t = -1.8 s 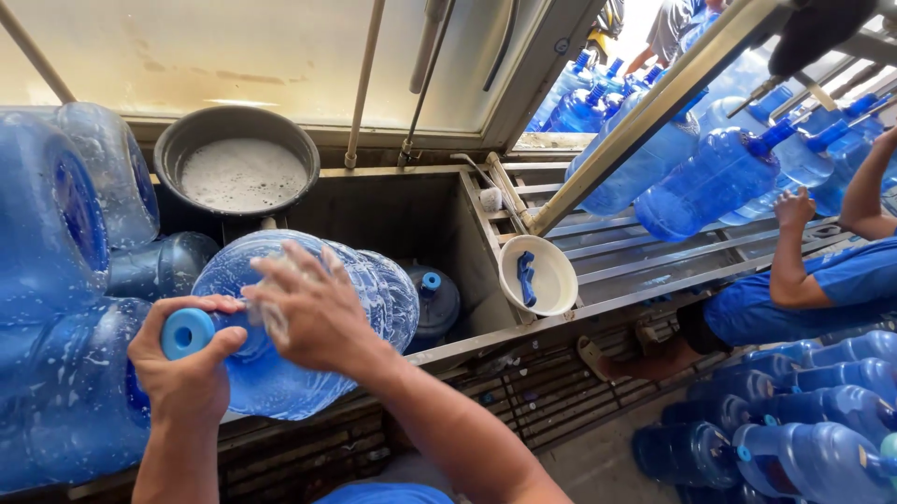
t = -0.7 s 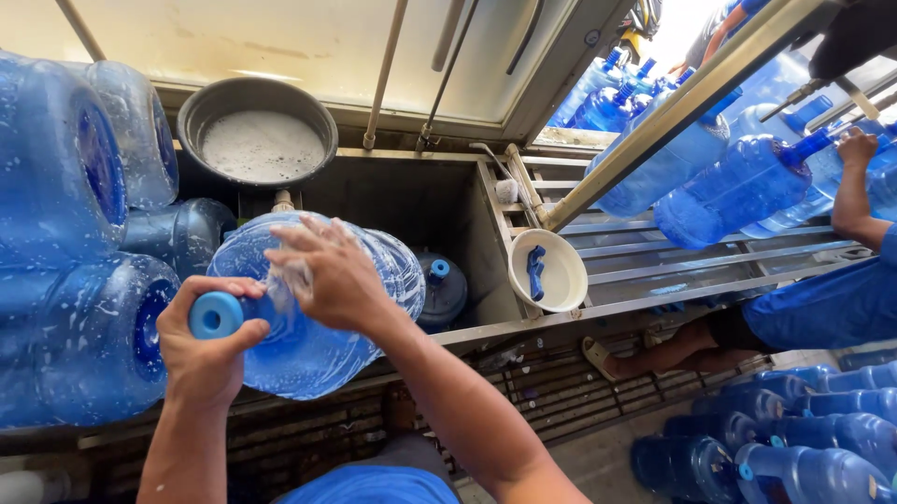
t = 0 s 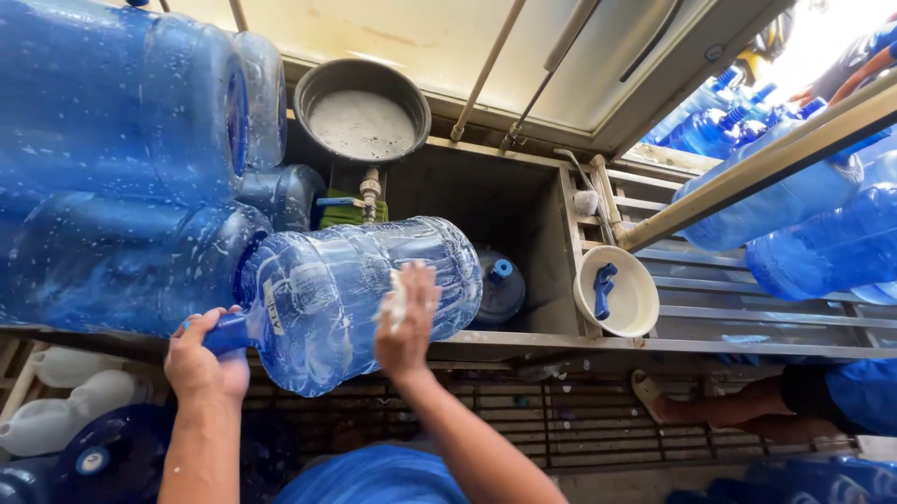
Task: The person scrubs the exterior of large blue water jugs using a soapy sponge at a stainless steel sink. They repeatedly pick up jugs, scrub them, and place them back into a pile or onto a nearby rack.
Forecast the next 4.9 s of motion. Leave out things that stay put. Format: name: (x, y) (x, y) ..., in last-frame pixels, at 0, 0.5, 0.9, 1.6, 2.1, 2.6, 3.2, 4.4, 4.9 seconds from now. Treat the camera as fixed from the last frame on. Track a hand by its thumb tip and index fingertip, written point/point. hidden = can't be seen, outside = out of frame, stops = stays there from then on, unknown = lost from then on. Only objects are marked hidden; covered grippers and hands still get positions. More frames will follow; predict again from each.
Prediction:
large blue water jug: (357, 301) (369, 293) (367, 300) (387, 281) (432, 262) (412, 335) (346, 423) (357, 396) (398, 363)
soapy sponge: (398, 298) (425, 220) (422, 313) (459, 222) (506, 290) (476, 276) (451, 298) (545, 313) outside
left hand: (216, 315)/(200, 319) (281, 334)/(248, 311) (240, 302)/(205, 310) (313, 325)/(276, 301) (366, 262)/(326, 254) (356, 347)/(302, 352) (318, 442)/(286, 453) (361, 399)/(352, 405) (515, 287)/(516, 287)
right hand: (396, 297)/(408, 263) (418, 225)/(405, 213) (416, 305)/(435, 276) (454, 220)/(447, 210) (491, 275)/(486, 274) (468, 262)/(463, 269) (437, 286)/(435, 299) (545, 297)/(537, 296) outside

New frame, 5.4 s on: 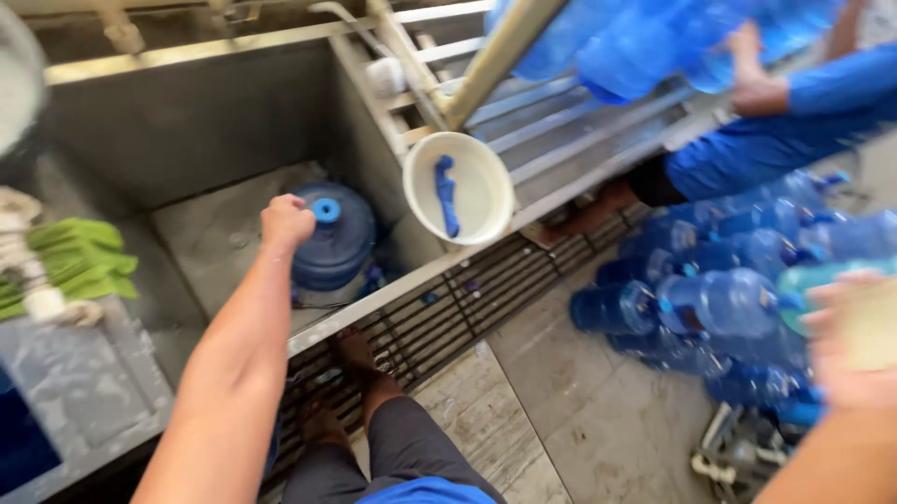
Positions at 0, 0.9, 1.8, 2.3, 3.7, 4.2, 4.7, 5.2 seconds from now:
large blue water jug: (328, 235) (249, 281) (110, 399) (114, 423) (90, 447) (76, 452) (82, 447) (49, 458)
soapy sponge: (869, 325) (178, 178) outside (223, 270) (232, 294) outside (109, 456) (187, 268)
left hand: (304, 218)/(302, 206) (234, 264)/(216, 264) outside outside outside outside outside outside
right hand: (830, 289)/(791, 270) (153, 165)/(158, 173) outside (202, 272)/(197, 255) (213, 287)/(202, 265) outside (100, 436)/(62, 414) (175, 254)/(157, 252)

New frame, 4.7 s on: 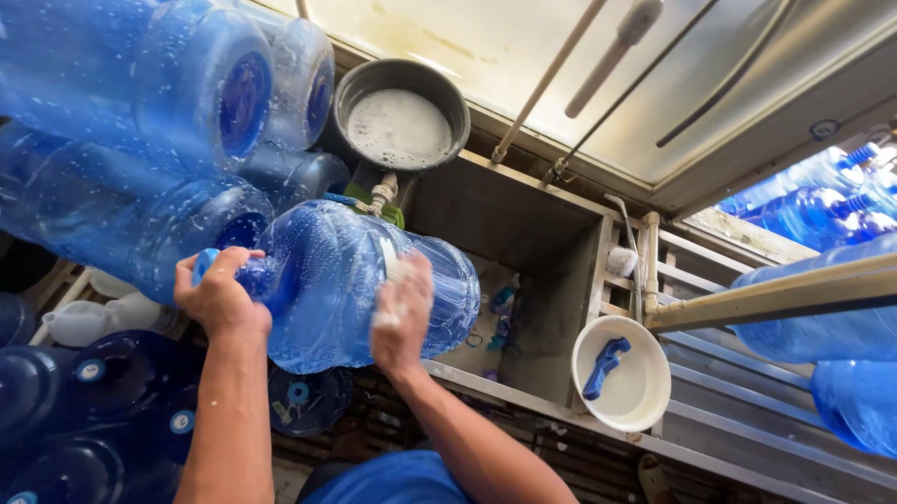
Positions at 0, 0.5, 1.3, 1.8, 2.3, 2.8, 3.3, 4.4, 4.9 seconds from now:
large blue water jug: (362, 287) (373, 272) (362, 287) (384, 269) (413, 244) (399, 254) (396, 265) (382, 266) (376, 280)
soapy sponge: (392, 297) (467, 258) (575, 173) (581, 163) (554, 242) (459, 257) (433, 222) (409, 262) (480, 272)
left hand: (247, 249)/(212, 253) (267, 233)/(237, 222) (260, 301)/(255, 277) unknown
right hand: (401, 286)/(402, 264) (470, 248)/(462, 241) (570, 163)/(571, 165) (578, 159)/(585, 161) (554, 234)/(552, 233) (454, 247)/(447, 230) (428, 227)/(417, 205) (404, 257)/(398, 229) (472, 268)/(475, 247)

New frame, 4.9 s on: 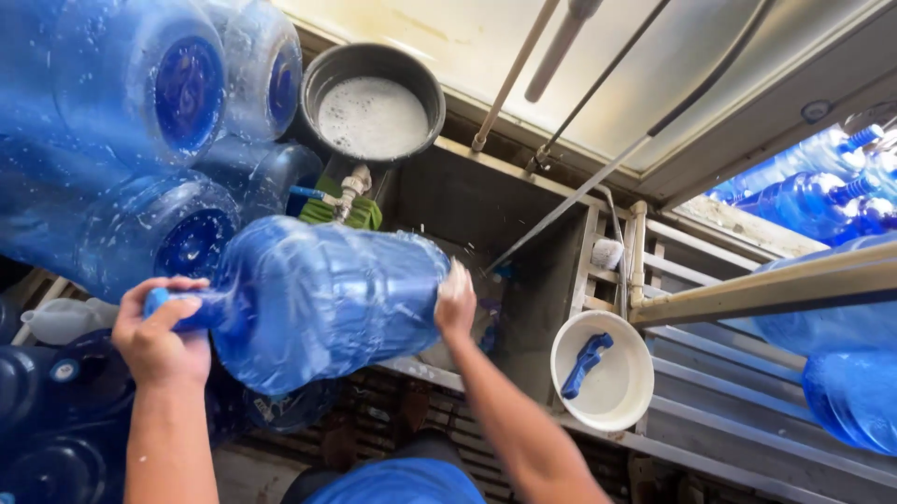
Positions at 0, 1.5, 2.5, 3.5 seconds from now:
large blue water jug: (329, 301) (360, 255) (334, 222) (344, 232)
soapy sponge: (451, 283) (369, 63) stops
left hand: (196, 300)/(165, 286) (325, 254)/(300, 226) (292, 229)/(275, 197) (312, 246)/(292, 215)
right hand: (444, 277)/(448, 255) (460, 116)/(452, 126) (533, 223)/(524, 219) (512, 253)/(504, 253)

